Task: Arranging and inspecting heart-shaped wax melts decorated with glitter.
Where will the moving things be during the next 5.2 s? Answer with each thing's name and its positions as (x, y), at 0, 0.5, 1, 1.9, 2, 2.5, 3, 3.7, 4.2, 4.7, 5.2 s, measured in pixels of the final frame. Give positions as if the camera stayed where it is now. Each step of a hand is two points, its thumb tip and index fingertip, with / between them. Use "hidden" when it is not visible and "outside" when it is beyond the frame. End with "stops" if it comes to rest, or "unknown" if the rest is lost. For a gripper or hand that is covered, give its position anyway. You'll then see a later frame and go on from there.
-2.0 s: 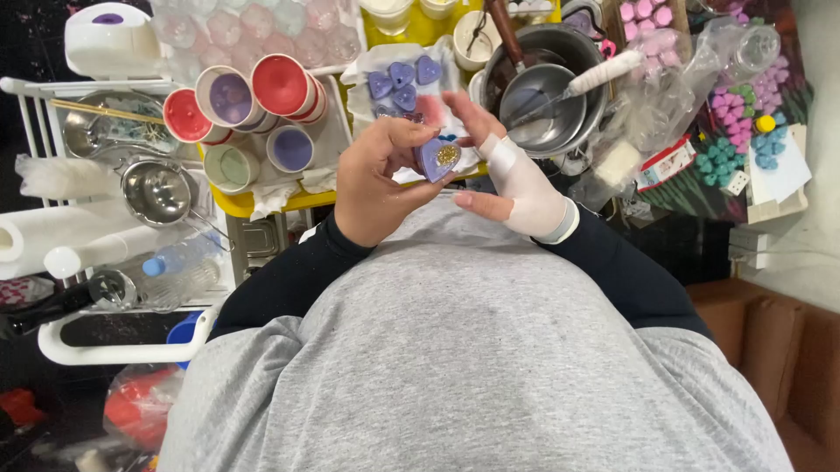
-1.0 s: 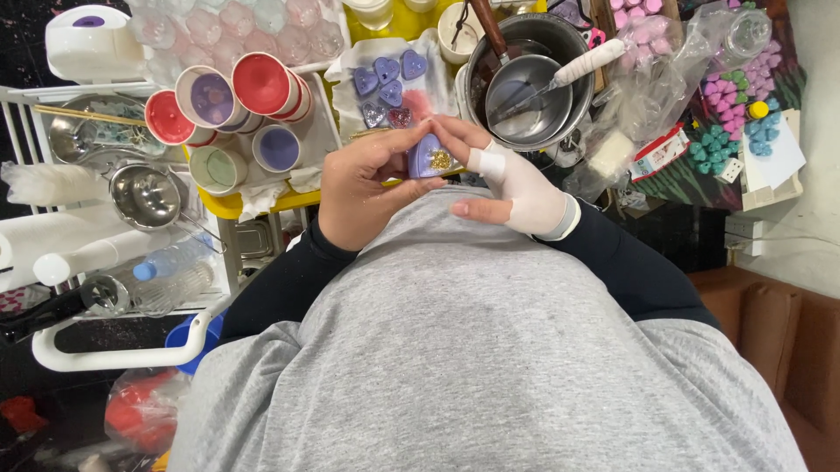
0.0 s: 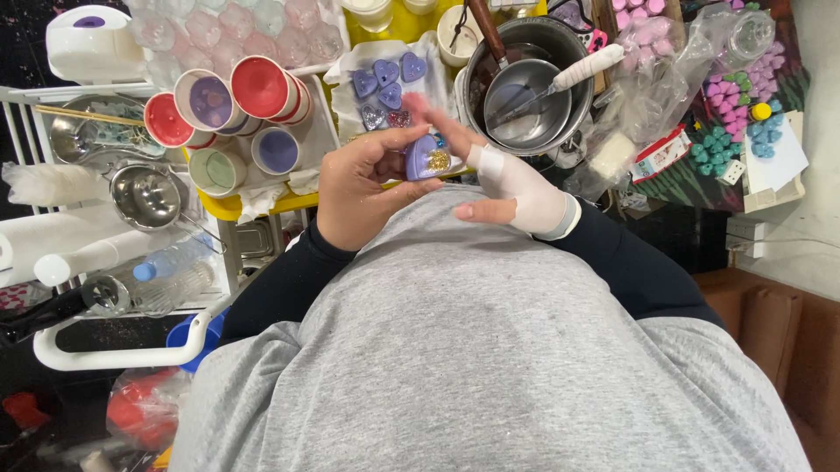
left hand: (433, 186)/(425, 128) (436, 172)/(404, 134) (444, 175)/(403, 138) (443, 164)/(400, 144) (442, 167)/(400, 144) (441, 165)/(400, 146) (443, 166)/(401, 146) (445, 174)/(407, 143) (453, 180)/(431, 130) (445, 180)/(421, 141) (446, 177)/(407, 145)
right hand: (457, 216)/(427, 109) (449, 204)/(474, 75) (441, 213)/(430, 116) (437, 207)/(445, 98) (438, 213)/(429, 112) (436, 207)/(442, 97) (435, 217)/(430, 113) (439, 205)/(444, 93) (437, 190)/(433, 123) (456, 198)/(466, 135) (451, 212)/(438, 113)

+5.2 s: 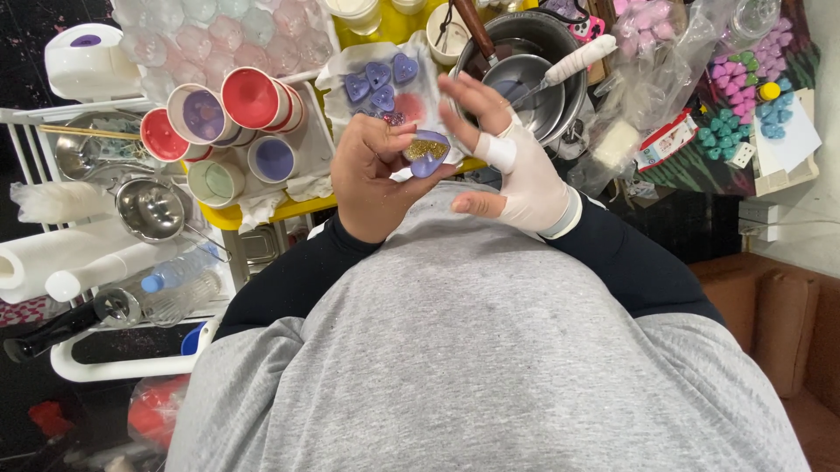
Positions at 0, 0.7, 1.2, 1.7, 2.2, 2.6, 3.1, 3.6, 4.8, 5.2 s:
left hand: (446, 175)/(404, 145) (446, 174)/(399, 147) (445, 173)/(397, 151) (444, 169)/(393, 153) (444, 175)/(393, 155) (435, 162)/(397, 149) (434, 161)/(405, 146) (431, 157)/(411, 138) (442, 170)/(424, 126) (434, 167)/(417, 135)
right hand: (450, 212)/(434, 111) (441, 227)/(422, 124) (440, 215)/(438, 102) (434, 227)/(420, 123) (436, 220)/(436, 105) (436, 217)/(426, 108) (434, 224)/(412, 103) (442, 207)/(423, 91) (437, 196)/(431, 99) (432, 229)/(425, 102)

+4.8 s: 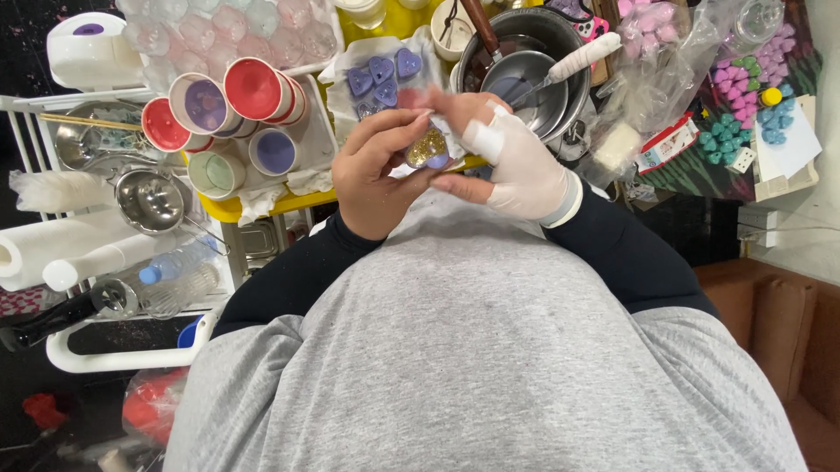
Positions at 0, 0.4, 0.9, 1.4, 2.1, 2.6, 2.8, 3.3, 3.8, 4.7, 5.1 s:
right hand: (437, 192)/(432, 94) (431, 225)/(426, 97) (436, 214)/(439, 77) (441, 211)/(413, 115) (447, 204)/(409, 129) (446, 205)/(412, 131) (449, 208)/(414, 119) (452, 224)/(406, 138) (451, 215)/(419, 119) (438, 213)/(436, 104) (435, 220)/(427, 112)

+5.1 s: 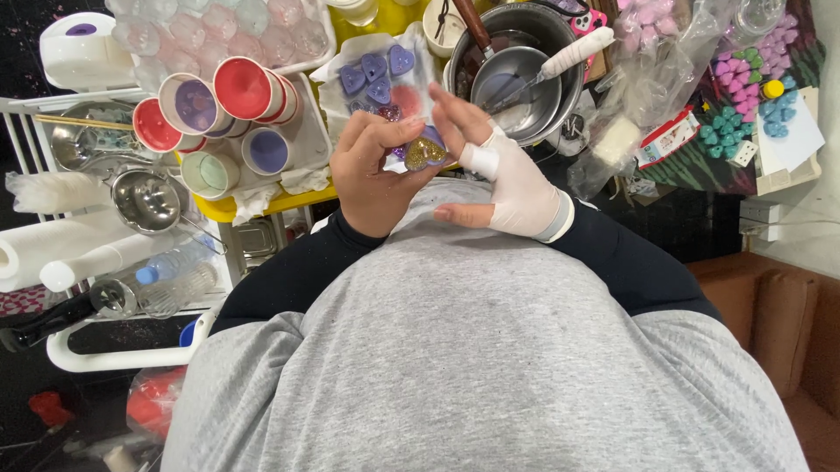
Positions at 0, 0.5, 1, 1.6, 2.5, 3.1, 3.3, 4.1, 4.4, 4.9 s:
purple heart wax melt with gold glitter: (424, 151) (423, 152) (420, 153) (419, 153) (419, 155) (419, 153) (426, 146) (446, 173) (438, 161) (416, 153)
left hand: (443, 161)/(416, 126) (440, 161)/(414, 132) (441, 162)/(407, 137) (436, 158)/(405, 138) (432, 158)/(401, 140) (439, 161)/(402, 135) (447, 171)/(433, 116) (436, 205)/(431, 153) (404, 163)/(454, 137) (388, 124)/(427, 129)
right hand: (436, 218)/(428, 109) (437, 216)/(433, 105) (435, 224)/(426, 117) (430, 222)/(418, 114) (432, 213)/(422, 109) (433, 212)/(415, 115) (444, 192)/(453, 79) (450, 208)/(447, 152) (454, 198)/(474, 110) (434, 228)/(413, 128)

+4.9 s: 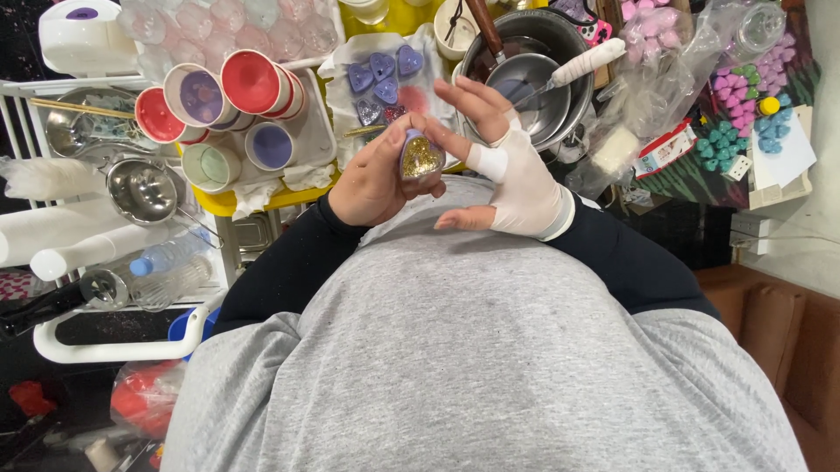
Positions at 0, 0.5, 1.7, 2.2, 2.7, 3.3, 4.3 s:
left hand: (394, 126)/(433, 132) (398, 129)/(436, 134) (400, 121)/(430, 138) (397, 118)/(434, 134) (400, 120)/(423, 148) (399, 118)/(425, 144) (395, 112)/(427, 138)
right hand: (438, 231)/(421, 131) (434, 226)/(421, 124) (436, 229)/(427, 113) (433, 232)/(416, 121) (435, 222)/(427, 107) (432, 221)/(426, 109) (431, 226)/(418, 123)

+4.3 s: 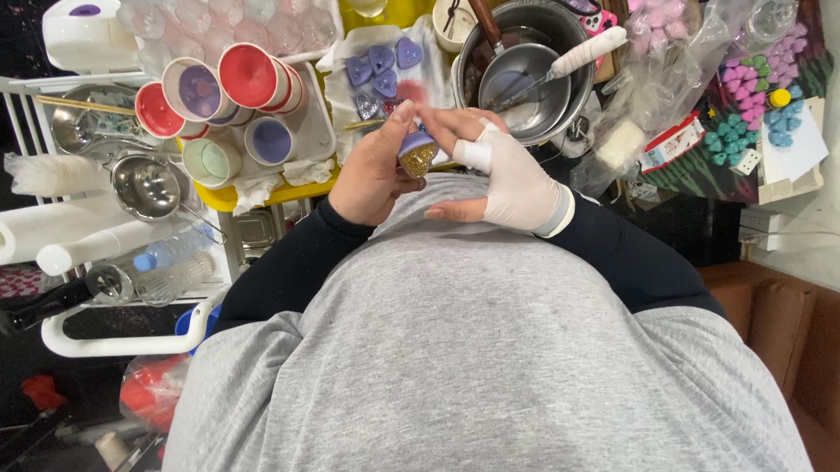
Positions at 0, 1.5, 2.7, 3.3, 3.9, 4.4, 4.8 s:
purple heart wax melt with gold glitter: (417, 155) (449, 162) (444, 146) (446, 146) (456, 153) (446, 163) (442, 157)
left hand: (396, 108)/(429, 133) (427, 176)/(463, 133) (446, 175)/(422, 139) (445, 171)/(425, 139) (451, 184)/(456, 119) (430, 175)/(447, 137) (413, 158)/(445, 130)
right hand: (432, 223)/(419, 118) (455, 208)/(462, 82) (451, 212)/(462, 93) (453, 206)/(471, 88) (480, 181)/(517, 57) (463, 213)/(462, 104) (453, 220)/(440, 128)

